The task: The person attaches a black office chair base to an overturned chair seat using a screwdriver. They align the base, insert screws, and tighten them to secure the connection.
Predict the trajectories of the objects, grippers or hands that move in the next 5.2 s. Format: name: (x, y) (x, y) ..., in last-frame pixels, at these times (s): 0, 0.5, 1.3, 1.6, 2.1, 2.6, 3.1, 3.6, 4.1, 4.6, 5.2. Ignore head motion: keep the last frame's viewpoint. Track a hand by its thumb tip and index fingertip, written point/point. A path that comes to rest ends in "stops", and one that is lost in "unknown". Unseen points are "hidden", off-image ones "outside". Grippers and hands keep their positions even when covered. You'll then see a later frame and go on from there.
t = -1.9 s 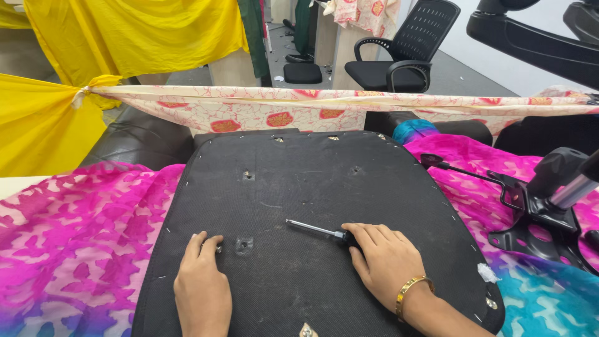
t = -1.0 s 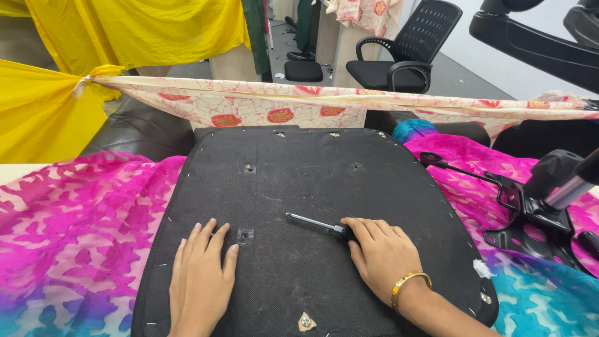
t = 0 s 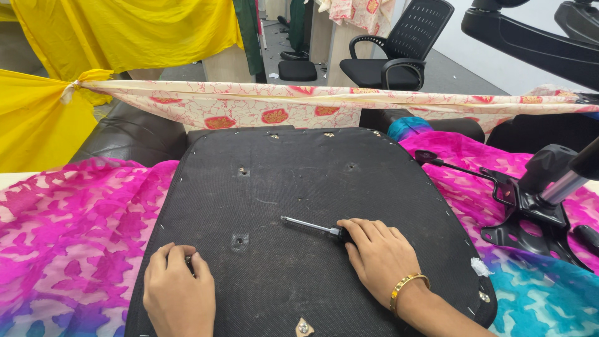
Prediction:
black-handled screwdriver: (335, 231) (336, 213) (441, 187) (573, 197) outside (512, 179) (475, 173) (537, 184) (530, 185) (519, 217) outside
bunch of silver screws: (189, 261) (182, 258) (171, 252) (180, 251) (182, 257) stops
left hand: (192, 256)/(187, 254) (187, 256)/(185, 245) (217, 257)/(176, 245) (221, 251)/(175, 239) (225, 259)/(184, 246) (224, 253)/(189, 244) (231, 245)/(200, 230) (226, 249)/(195, 238) (225, 253)/(198, 239) (269, 246)/(246, 223) (398, 281)/(366, 231)
right hand: (346, 244)/(342, 222) (359, 239)/(365, 215) (388, 227)/(389, 209) (374, 246)/(371, 216) (387, 253)/(382, 227) (384, 255)/(379, 227) (385, 246)/(382, 222) (385, 238)/(381, 210) (464, 219)/(462, 207) (472, 245)/(468, 235) (481, 245)/(470, 231)

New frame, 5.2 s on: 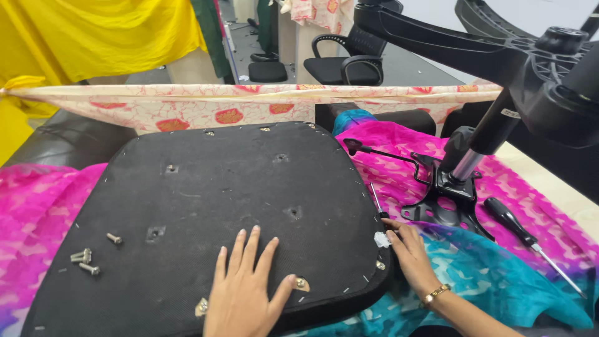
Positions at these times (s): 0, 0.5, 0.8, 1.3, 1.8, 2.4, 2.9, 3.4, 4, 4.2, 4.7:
black-handled screwdriver: (384, 216) (385, 214) (384, 217) (386, 257) stops
black office chair base: (492, 132) (492, 132) (492, 132) (492, 132) (492, 132) (492, 132) (476, 130) (485, 141) (456, 106) (409, 112) (302, 127)
left hand: (294, 274)/(271, 232) (290, 280)/(273, 243) (305, 279)/(287, 246) (295, 268)/(287, 240) (325, 252)/(305, 221) (388, 204)/(389, 178) (535, 168)/(450, 87) (545, 142)/(510, 81) (506, 42)/(463, 3) (428, 49)/(399, 11) (169, 113)/(129, 34)
right hand: (390, 234)/(385, 222) (387, 243)/(378, 220) (383, 245)/(377, 230) (380, 237)/(370, 225) (402, 224)/(399, 208) (464, 162)/(487, 153) (442, 128)/(444, 117) (455, 109)/(465, 95) (425, 87)/(447, 68) (383, 87)/(406, 69) (282, 97)/(309, 77)

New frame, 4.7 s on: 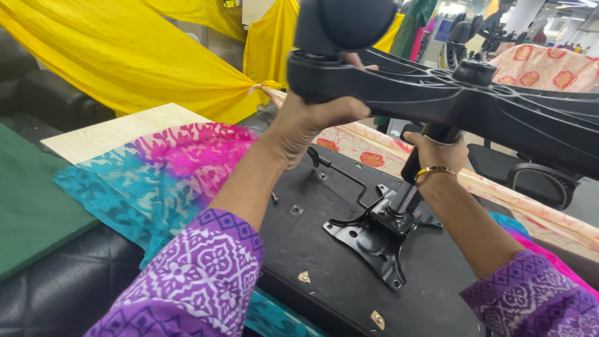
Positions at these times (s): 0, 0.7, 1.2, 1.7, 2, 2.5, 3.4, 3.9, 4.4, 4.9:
black office chair base: (426, 157) (356, 130) (360, 120) (355, 132) (354, 134) (344, 126) (324, 118) (327, 120) (318, 118) (321, 121)
black chair seat: (360, 234) (360, 234) (294, 224) (307, 225) (301, 220) stops
left hand: (365, 108)/(362, 59) (173, 219)/(131, 226) (181, 220)/(162, 240) (191, 235)/(174, 252) (227, 231)/(193, 213) (338, 247)/(301, 211) (290, 232)/(274, 199) (282, 234)/(277, 218) (257, 213)/(261, 205) (253, 221)/(262, 207)
right hand: (406, 134)/(436, 127) (338, 147)/(356, 117) (335, 139)/(374, 126) (334, 138)/(381, 124) (344, 187)/(364, 148) (350, 250)/(353, 223) (353, 244)/(365, 218) (354, 219)/(357, 203) (355, 230)/(358, 224) (347, 225)/(356, 228)

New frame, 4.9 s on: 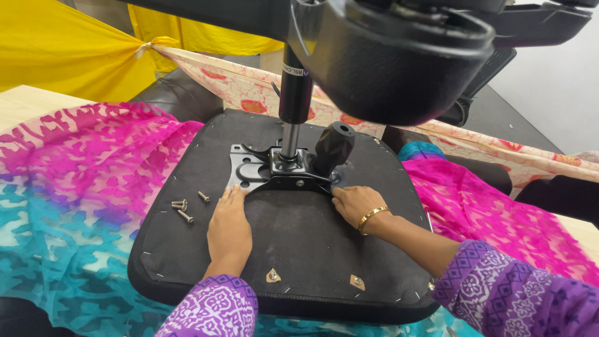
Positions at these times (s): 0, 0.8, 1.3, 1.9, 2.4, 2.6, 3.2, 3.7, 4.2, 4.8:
black office chair base: (296, 94) (292, 99) (302, 97) (301, 96) (296, 96) (294, 95) (287, 104) stops
black chair seat: (290, 201) (290, 201) (290, 201) (290, 201) (290, 201) (290, 201) (290, 201) (290, 213) (288, 214) (275, 220)
left hand: (236, 207)/(244, 191) (232, 199)/(234, 189) (237, 197)/(241, 190) (241, 200)/(240, 195) (240, 200)/(237, 193) (240, 202)/(238, 194) (204, 234)/(187, 222) (163, 272)/(103, 313) (153, 264)/(119, 307) (147, 258)/(89, 287)
right hand: (333, 200)/(342, 201) (325, 216)/(334, 221) (343, 216)/(350, 217) (351, 218)/(358, 206) (350, 215)/(355, 205) (350, 214)/(356, 203) (365, 183)/(370, 171) (365, 145)/(387, 140) (369, 150)/(386, 162) (369, 177)/(378, 172)

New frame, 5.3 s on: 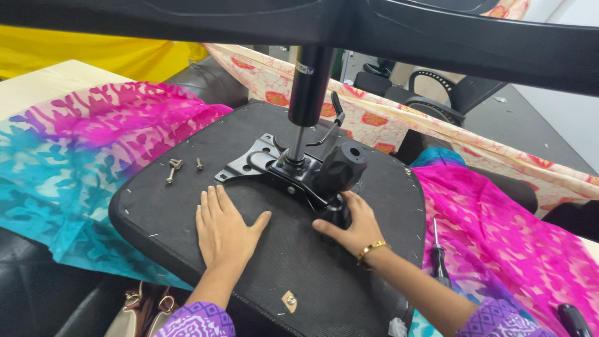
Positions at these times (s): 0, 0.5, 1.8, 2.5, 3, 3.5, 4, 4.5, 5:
left hand: (268, 212)/(214, 185) (272, 208)/(218, 180) (269, 211)/(221, 186) stops
right hand: (317, 226)/(343, 191) (305, 240)/(338, 198) (316, 235)/(324, 226) (321, 233)/(327, 228) (321, 234)/(328, 228) (318, 229)/(332, 234) stops

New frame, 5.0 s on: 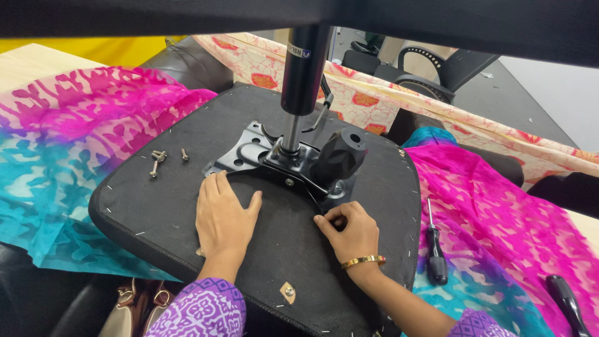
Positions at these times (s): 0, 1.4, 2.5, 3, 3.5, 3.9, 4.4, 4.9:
left hand: (258, 193)/(220, 173) (250, 197)/(218, 177) (243, 197)/(213, 174) (243, 196)/(215, 173) (244, 195)/(216, 169) (323, 216)/(304, 218) (324, 216)/(314, 222) (324, 215)/(314, 222)
right hand: (317, 218)/(329, 222) (315, 217)/(328, 220) (316, 226)/(325, 222) (367, 213)/(364, 203) (346, 217)/(347, 209) stops

